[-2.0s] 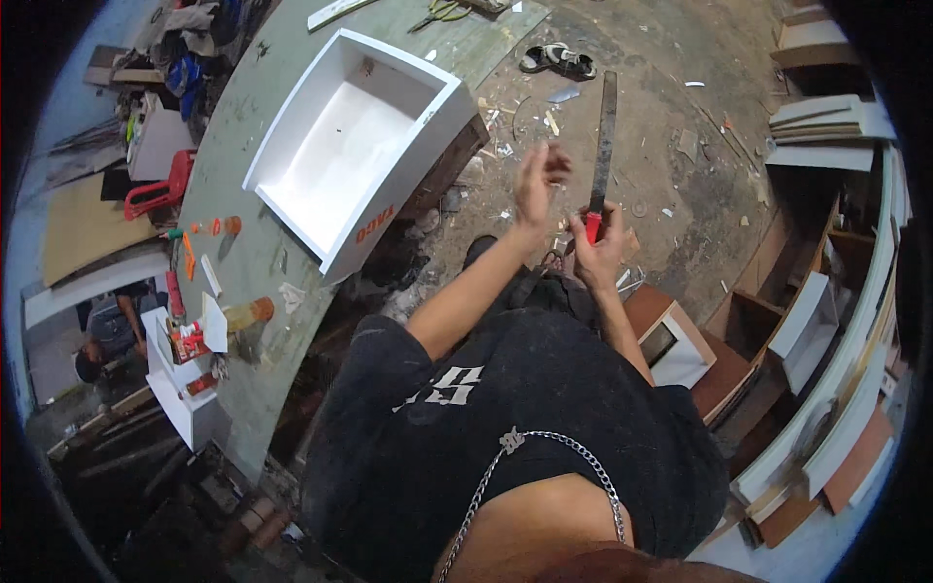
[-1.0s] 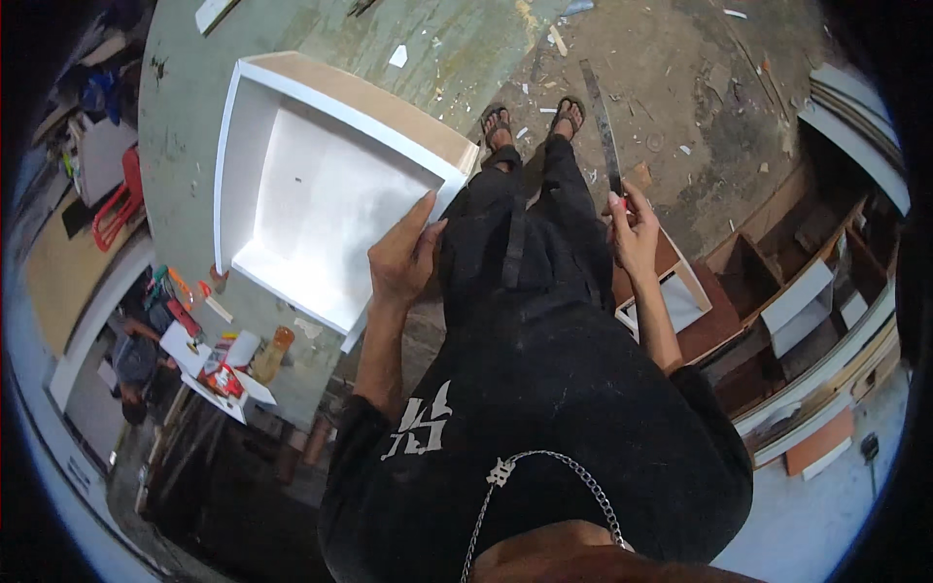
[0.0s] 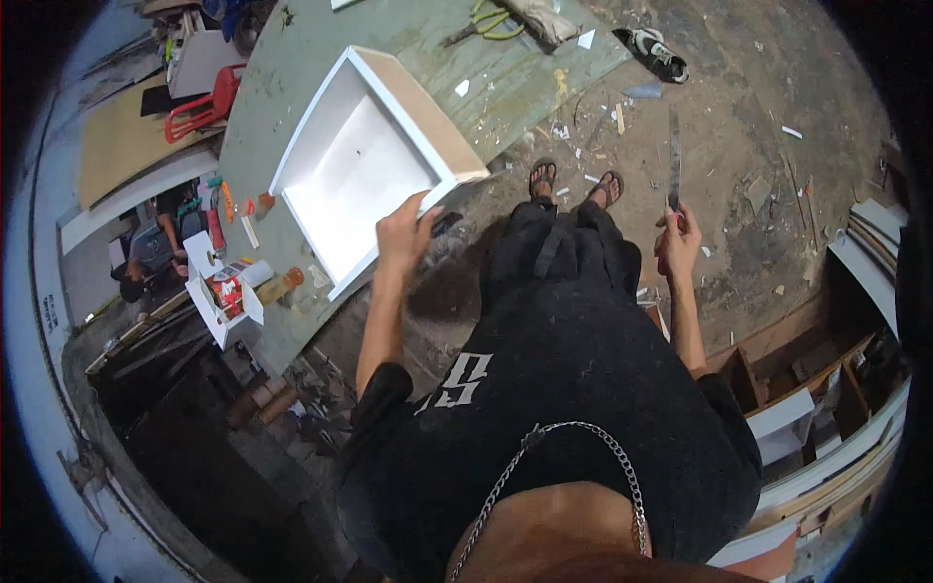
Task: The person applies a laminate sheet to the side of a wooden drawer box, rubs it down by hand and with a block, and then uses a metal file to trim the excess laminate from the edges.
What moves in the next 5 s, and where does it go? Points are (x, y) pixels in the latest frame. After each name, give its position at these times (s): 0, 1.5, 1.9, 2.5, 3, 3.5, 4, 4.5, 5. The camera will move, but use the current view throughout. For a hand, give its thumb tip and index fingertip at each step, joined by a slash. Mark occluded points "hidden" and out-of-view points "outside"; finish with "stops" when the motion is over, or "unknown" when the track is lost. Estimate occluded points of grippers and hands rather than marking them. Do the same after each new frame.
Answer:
white-lined wooden drawer box: (372, 163) (286, 164) (343, 170) (339, 199) (354, 181) (366, 179) (359, 186) (351, 184) (345, 177)
metal file with red handle: (675, 172) hidden hidden (388, 73) hidden hidden hidden (416, 84) (526, 149)
left hand: (435, 210)/(422, 195) (229, 258)/(224, 222) (338, 258)/(326, 227) (370, 274)/(360, 246) (382, 265)/(382, 238) (376, 257)/(380, 233) (380, 245)/(388, 232) (370, 254)/(377, 242) (375, 269)/(385, 256)
right hand: (667, 210)/(671, 201) (400, 23)/(398, 33) (442, 24)/(451, 32) (401, 95)/(418, 86) (422, 89)/(441, 74) (438, 59)/(452, 57) (445, 57)/(454, 54) (411, 105)/(439, 90) (522, 188)/(529, 180)

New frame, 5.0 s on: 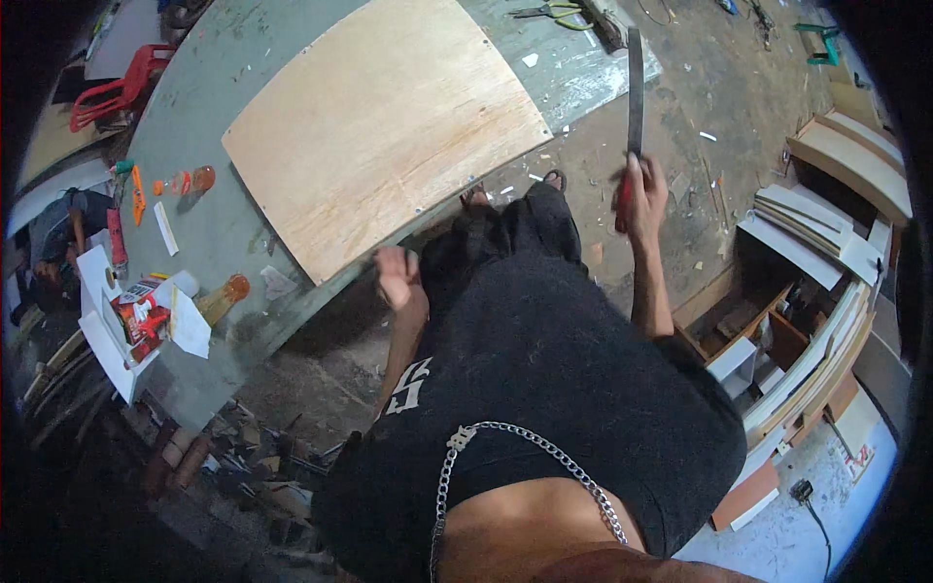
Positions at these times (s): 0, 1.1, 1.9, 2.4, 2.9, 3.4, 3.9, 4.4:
metal file with red handle: (634, 128) (500, 214) (469, 173) (460, 158) (488, 194) (475, 193) (452, 162) (467, 182)
left hand: (383, 258)/(387, 243) (448, 164)/(450, 140) (466, 92)/(453, 70) (445, 66)/(432, 44) (480, 133)/(472, 120) (474, 125)/(473, 113) (454, 92)/(454, 75) (468, 110)/(471, 95)
right hand: (631, 159)/(623, 155) (504, 278)/(520, 246) (483, 241)/(490, 203) (472, 225)/(482, 188) (493, 266)/(505, 227) (479, 265)/(491, 224) (456, 224)/(466, 189) (469, 247)/(483, 210)

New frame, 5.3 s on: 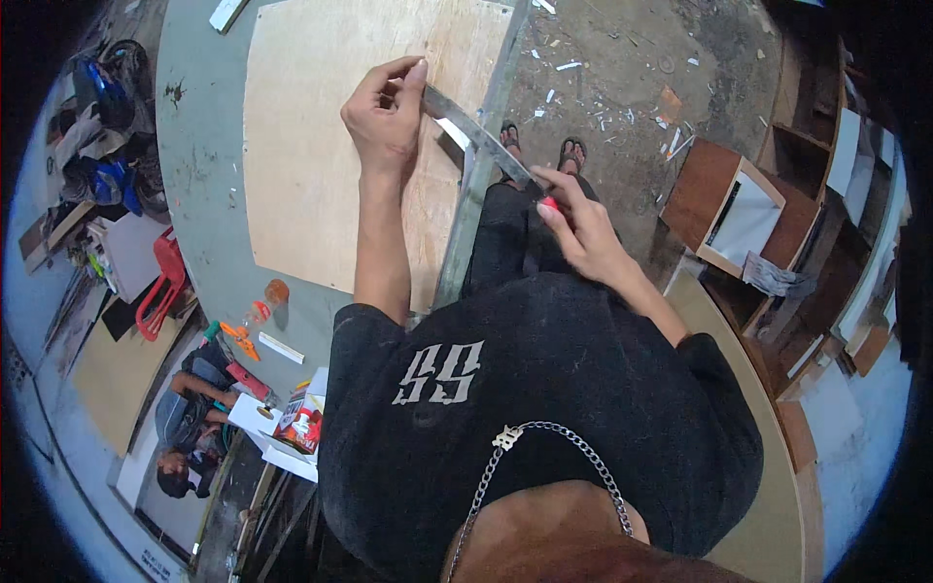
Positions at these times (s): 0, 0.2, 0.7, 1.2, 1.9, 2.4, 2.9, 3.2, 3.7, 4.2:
metal file with red handle: (485, 143) (477, 141) (453, 144) (467, 145) (462, 166) (462, 182) (458, 189) (462, 208) (471, 201) (465, 188)
left hand: (420, 67)/(418, 63) (419, 67)/(404, 56) (389, 63)/(356, 52) (431, 67)/(407, 46) (468, 72)/(460, 63) (461, 83)/(451, 82) (435, 81)/(451, 84) (455, 119)/(445, 76) (425, 133)/(411, 90) (437, 145)/(443, 116)
right hand: (546, 210)/(540, 169) (538, 210)/(530, 171) (504, 201)/(494, 162) (506, 233)/(504, 187) (458, 247)/(479, 202) (469, 266)/(488, 222) (454, 268)/(476, 225) (464, 294)/(483, 253) (485, 285)/(495, 246) (490, 274)/(500, 236)

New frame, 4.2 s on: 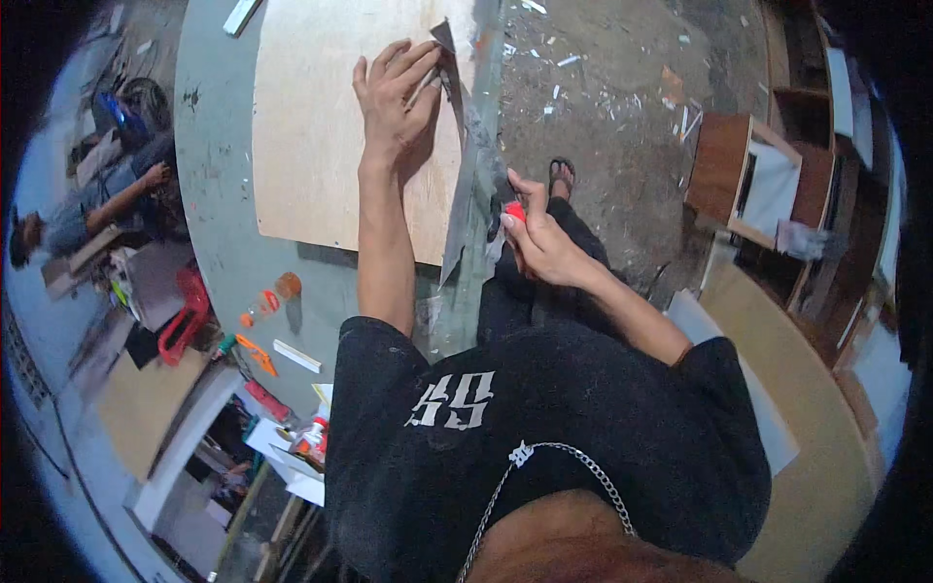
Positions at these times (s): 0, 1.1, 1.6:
metal file with red handle: (475, 124) (467, 136) (447, 137)
left hand: (441, 80)/(445, 51) (441, 80)/(434, 60) (426, 77)/(418, 60)
right hand: (512, 215)/(518, 176) (484, 244)/(499, 201) (469, 239)/(484, 191)

